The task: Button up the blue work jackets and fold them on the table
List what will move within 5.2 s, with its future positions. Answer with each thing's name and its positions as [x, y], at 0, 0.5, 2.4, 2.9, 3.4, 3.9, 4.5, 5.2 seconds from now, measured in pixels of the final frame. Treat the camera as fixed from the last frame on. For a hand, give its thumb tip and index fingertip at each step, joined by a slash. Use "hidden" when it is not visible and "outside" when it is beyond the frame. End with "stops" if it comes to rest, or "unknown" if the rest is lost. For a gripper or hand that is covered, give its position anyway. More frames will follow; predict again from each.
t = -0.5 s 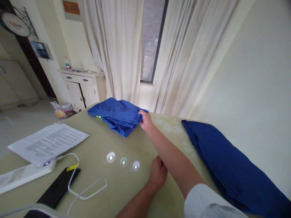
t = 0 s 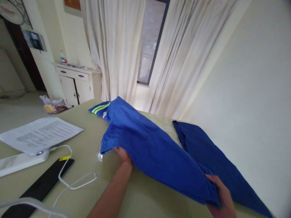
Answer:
blue work jacket with reflective stripes: [152, 148] [155, 158] [151, 163] [150, 159] [150, 159] [149, 167] stops
right hand: [204, 173]/[197, 175] outside [244, 147]/[259, 149] [152, 143]/[150, 141] [155, 139]/[156, 139] [152, 145]/[153, 144] [156, 145]/[154, 142] [156, 146]/[155, 146]

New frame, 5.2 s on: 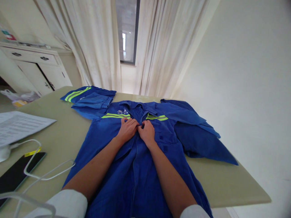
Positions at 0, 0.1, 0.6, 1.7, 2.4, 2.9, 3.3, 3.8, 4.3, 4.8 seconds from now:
left hand: [137, 126]/[139, 126] [137, 126]/[138, 126] [139, 128]/[140, 128] [138, 128]/[138, 128] [138, 128]/[138, 129] [137, 128]/[138, 127] [138, 128]/[139, 127] [126, 120]/[131, 117] [137, 143]/[139, 140] [136, 140]/[138, 140]
right hand: [141, 126]/[140, 126] [141, 126]/[140, 125] [141, 127]/[142, 128] [139, 124]/[143, 129] [141, 123]/[143, 126] [139, 123]/[141, 127] [140, 123]/[141, 126] [152, 118]/[153, 119] [140, 145]/[141, 140] [139, 141]/[140, 141]

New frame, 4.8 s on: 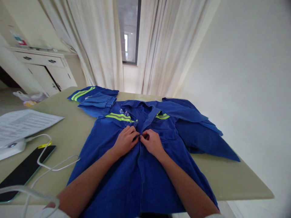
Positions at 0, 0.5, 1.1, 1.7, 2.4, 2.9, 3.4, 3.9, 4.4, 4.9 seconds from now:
left hand: [138, 136]/[140, 136] [139, 135]/[140, 135] [138, 139]/[138, 140] [139, 139]/[138, 143] [140, 141]/[141, 143] [140, 141]/[140, 144] [140, 142]/[140, 145] [140, 142]/[140, 145] [141, 142]/[138, 146] [140, 140]/[140, 142]

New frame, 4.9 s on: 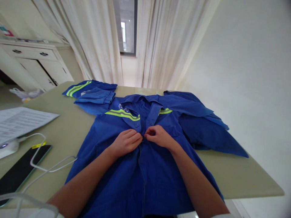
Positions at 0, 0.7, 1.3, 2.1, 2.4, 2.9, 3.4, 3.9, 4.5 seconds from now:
left hand: [141, 138]/[141, 140] [140, 138]/[141, 140] [142, 136]/[140, 135] [140, 135]/[140, 134] [137, 129]/[139, 134] [137, 135]/[139, 132] [137, 135]/[139, 136] [138, 133]/[139, 131] [137, 134]/[138, 134]
right hand: [145, 136]/[145, 138] [143, 135]/[145, 137] [144, 135]/[144, 136] [140, 134]/[142, 136] [141, 133]/[142, 135] [141, 132]/[141, 134] [140, 137]/[141, 134] [141, 135]/[142, 137] [140, 136]/[141, 137]

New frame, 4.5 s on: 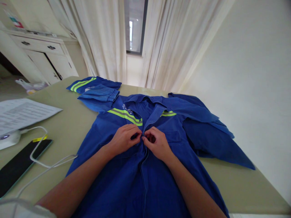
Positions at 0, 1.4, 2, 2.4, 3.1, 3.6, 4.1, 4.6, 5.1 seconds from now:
left hand: [140, 135]/[141, 136] [141, 135]/[144, 133] [142, 137]/[144, 132] [142, 138]/[145, 132] [140, 134]/[142, 135] [134, 131]/[134, 133] [143, 143]/[148, 142] [142, 133]/[143, 133] [143, 134]/[144, 134]
right hand: [143, 138]/[144, 139] [145, 134]/[144, 135] [144, 138]/[144, 134] [145, 135]/[144, 136] [145, 135]/[144, 138] [153, 132]/[154, 134] [154, 122]/[155, 122] [142, 134]/[146, 130] [145, 135]/[147, 136]

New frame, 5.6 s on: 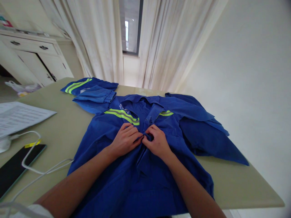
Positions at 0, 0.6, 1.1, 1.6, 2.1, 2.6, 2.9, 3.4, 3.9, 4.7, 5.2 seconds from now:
left hand: [141, 136]/[142, 137] [141, 138]/[142, 141] [143, 142]/[140, 146] [142, 141]/[139, 145] [144, 143]/[140, 147] [143, 141]/[141, 145] [143, 142]/[142, 136] [143, 140]/[142, 139] [142, 140]/[145, 139] [143, 140]/[140, 140] [144, 141]/[142, 141]
right hand: [145, 137]/[145, 137] [145, 139]/[143, 139] [143, 138]/[142, 140] [144, 138]/[143, 139] [146, 140]/[145, 141] [146, 139]/[145, 140] [146, 140]/[144, 139] [147, 139]/[145, 139] [146, 140]/[146, 140] [144, 144]/[145, 142] [144, 140]/[146, 141]

